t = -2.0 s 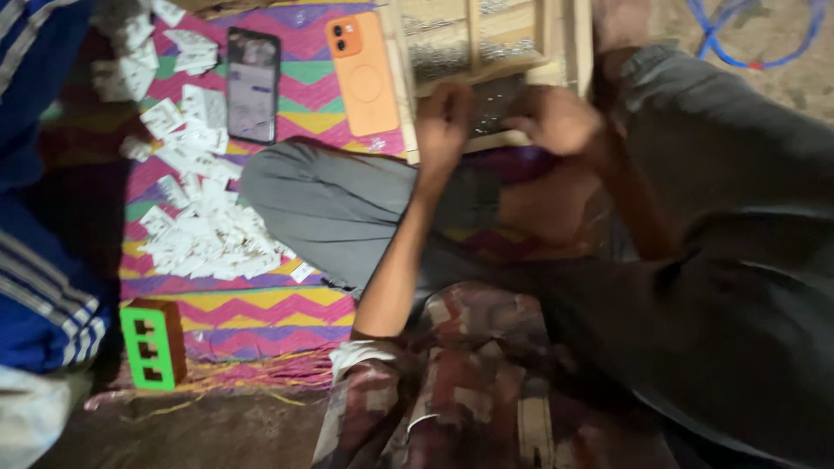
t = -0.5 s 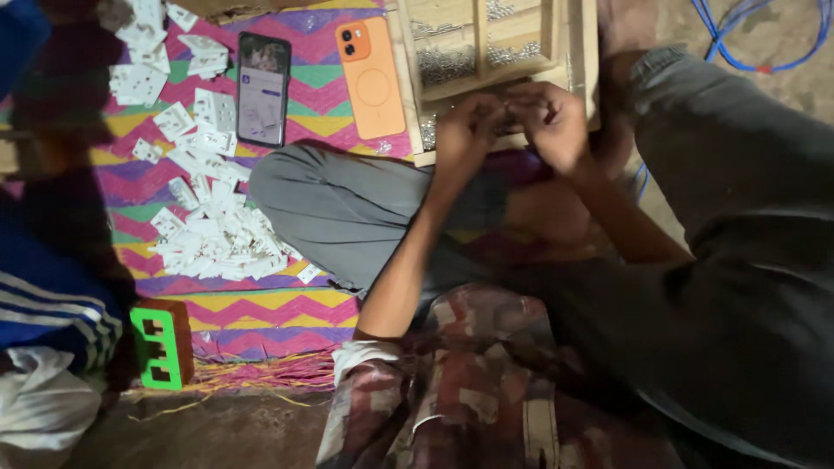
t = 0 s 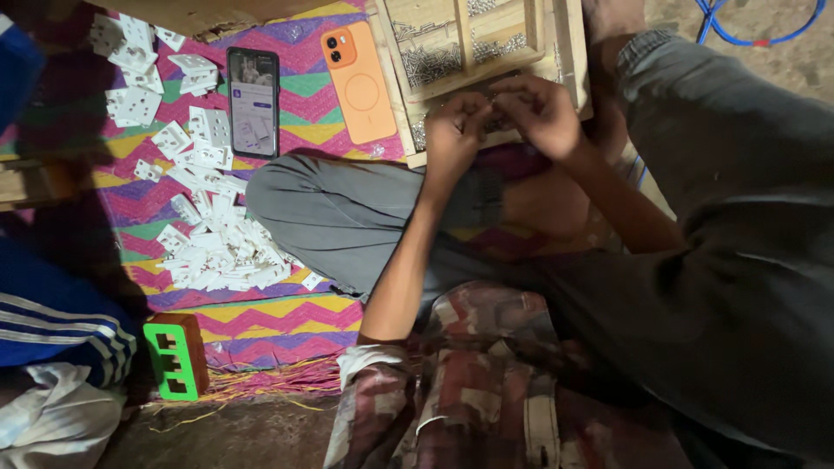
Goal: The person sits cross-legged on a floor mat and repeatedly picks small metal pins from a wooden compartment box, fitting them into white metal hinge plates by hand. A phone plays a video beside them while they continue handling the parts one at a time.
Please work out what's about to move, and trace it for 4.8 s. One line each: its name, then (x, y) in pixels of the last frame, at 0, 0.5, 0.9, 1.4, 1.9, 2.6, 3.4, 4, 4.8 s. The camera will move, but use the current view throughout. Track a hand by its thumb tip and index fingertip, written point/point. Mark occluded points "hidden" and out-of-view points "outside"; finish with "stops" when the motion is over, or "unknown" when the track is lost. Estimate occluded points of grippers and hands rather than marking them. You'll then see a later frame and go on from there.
small metal pin piece: (493, 103) (485, 102) (489, 101) (494, 100) (499, 79) (511, 63) (511, 65) (513, 70) hidden
left hand: (486, 109)/(487, 106) (479, 109)/(481, 108) (481, 105)/(480, 107) (487, 103)/(487, 105) (502, 87)/(501, 74) (500, 68)/(511, 58) (505, 77)/(505, 78) (508, 74)/(508, 85) (444, 76)/(459, 89)
right hand: (505, 101)/(496, 89) (501, 107)/(492, 96) (500, 110)/(499, 99) (504, 106)/(503, 101) (511, 85)/(514, 86) (518, 72)/(515, 69) (520, 74)/(524, 79) (521, 77)/(521, 75) (510, 110)/(512, 111)

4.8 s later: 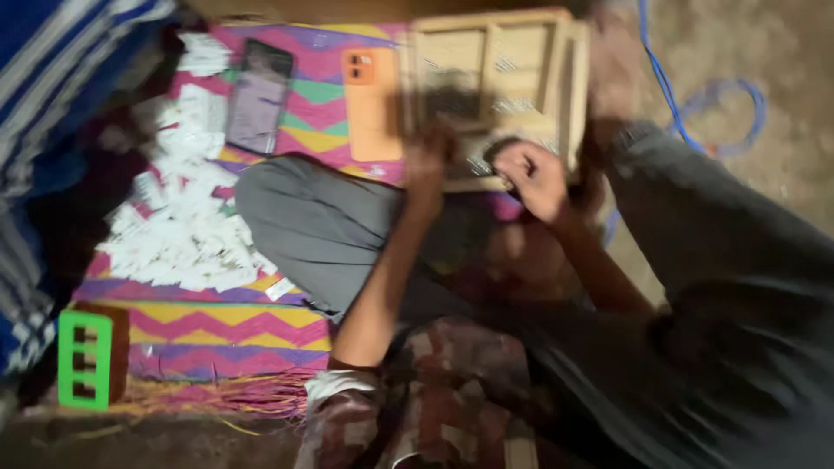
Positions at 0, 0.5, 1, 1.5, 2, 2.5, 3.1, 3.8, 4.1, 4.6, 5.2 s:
left hand: (451, 121)/(460, 135) (445, 126)/(459, 130) (458, 128)/(470, 132) (486, 137)/(473, 114) (484, 134)/(478, 134) (485, 132)/(478, 131) (486, 122)/(479, 118) (488, 125)/(481, 127) (489, 126)/(481, 125) (489, 128)/(480, 126) (488, 133)/(476, 133)
right hand: (501, 164)/(503, 165) (495, 165)/(496, 165) (516, 140)/(510, 118) (472, 186)/(474, 173) (488, 166)/(486, 158) (487, 161)/(490, 157) (485, 154)/(479, 149) (479, 153)/(483, 137) (477, 156)/(484, 136) (477, 151)/(479, 126) (481, 159)/(481, 139)

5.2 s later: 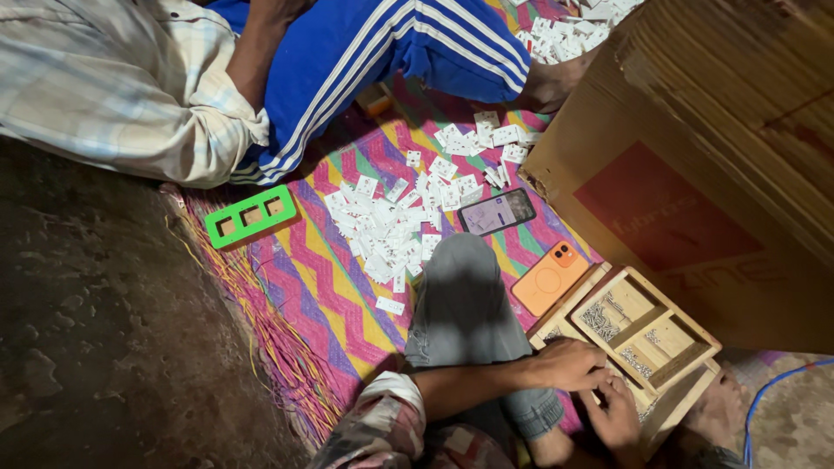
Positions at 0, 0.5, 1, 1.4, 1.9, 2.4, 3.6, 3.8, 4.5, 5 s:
left hand: (613, 376)/(599, 368) (611, 377)/(603, 371) (610, 379)/(604, 374) (608, 377)/(601, 372) (598, 389)/(595, 384) (600, 368)/(592, 367) (602, 394)/(612, 389) (608, 394)/(615, 390) (593, 388)/(602, 386) (592, 387)/(599, 385)
right hand: (578, 388)/(588, 376) (580, 391)/(587, 384) (582, 392)/(590, 384) (583, 390)/(590, 380) (591, 403)/(594, 399) (604, 400)/(613, 383) (605, 396)/(608, 394) (607, 394)/(609, 391) (608, 396)/(607, 384) (609, 390)/(604, 383)

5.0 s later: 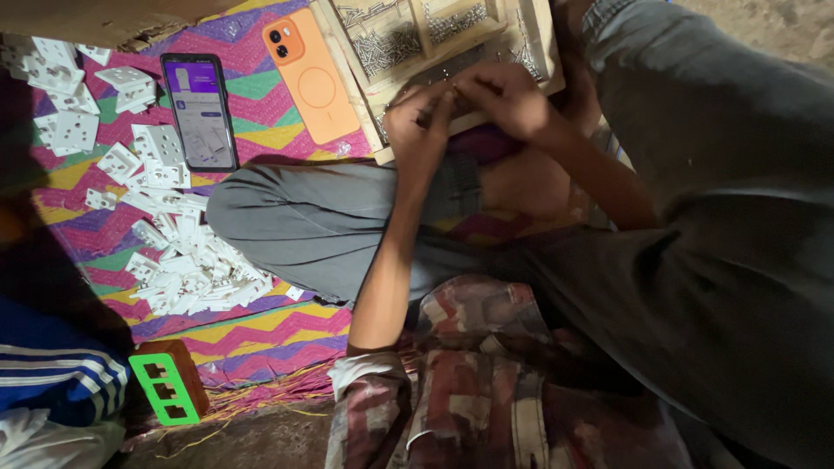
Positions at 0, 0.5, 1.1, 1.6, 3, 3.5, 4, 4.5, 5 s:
small metal pin piece: (451, 85) (450, 82) (454, 81) hidden hidden (467, 44) (470, 53) (467, 62) (463, 71)
left hand: (447, 95)/(448, 83) (447, 91)/(450, 83) (443, 85)/(445, 105) (395, 75)/(423, 75) (468, 88)/(466, 83) (464, 64)/(459, 51) (472, 70)/(462, 65) (471, 68)/(464, 61) (458, 90)/(459, 81)
right hand: (455, 82)/(448, 78) (456, 78)/(442, 79) (452, 86)/(454, 80) (467, 53)/(463, 33) (495, 65)/(497, 61) (486, 47)/(483, 38) (481, 49)/(483, 35) (481, 58)/(479, 40) (486, 78)/(495, 59)

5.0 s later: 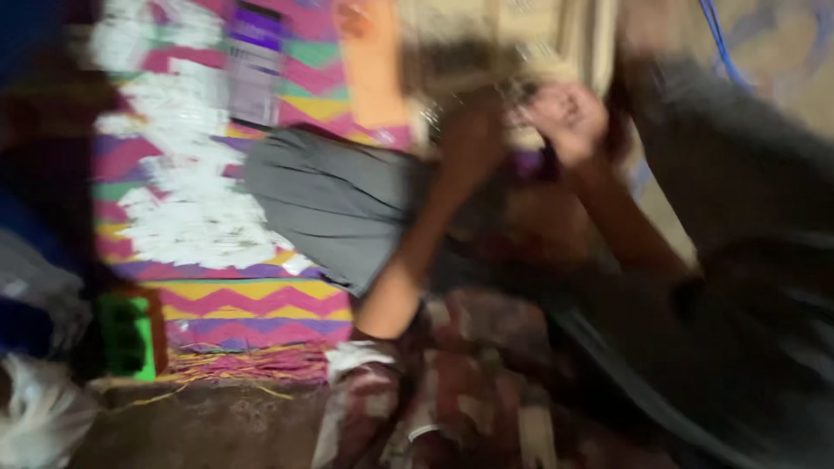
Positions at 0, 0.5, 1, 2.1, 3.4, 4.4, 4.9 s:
small metal pin piece: (513, 101) (509, 110) (499, 114) stops
left hand: (502, 117)/(505, 109) (501, 119)/(499, 113) (490, 118)/(491, 117) stops
right hand: (530, 113)/(543, 98) (522, 111)/(527, 92) (515, 116)/(511, 100) (514, 113)/(506, 99) (512, 120)/(505, 104) (512, 120)/(504, 111) (510, 123)/(505, 111)

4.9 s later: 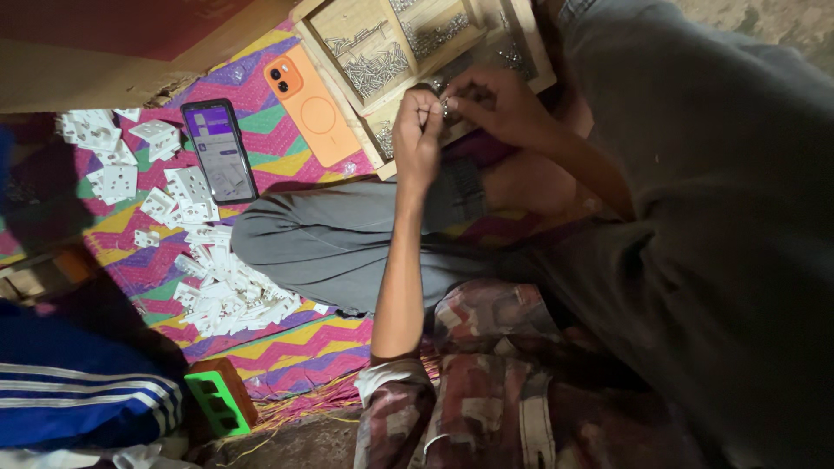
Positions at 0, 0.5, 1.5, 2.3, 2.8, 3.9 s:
left hand: (436, 101)/(438, 105) (429, 95)/(442, 123) (363, 93)/(393, 85) (419, 92)/(427, 95) (417, 96)/(424, 95) (468, 108)/(456, 91)
right hand: (454, 105)/(447, 95) (450, 113)/(445, 101) (451, 91)/(452, 91) (459, 110)/(453, 82) (491, 99)/(486, 86) (475, 97)/(466, 62)

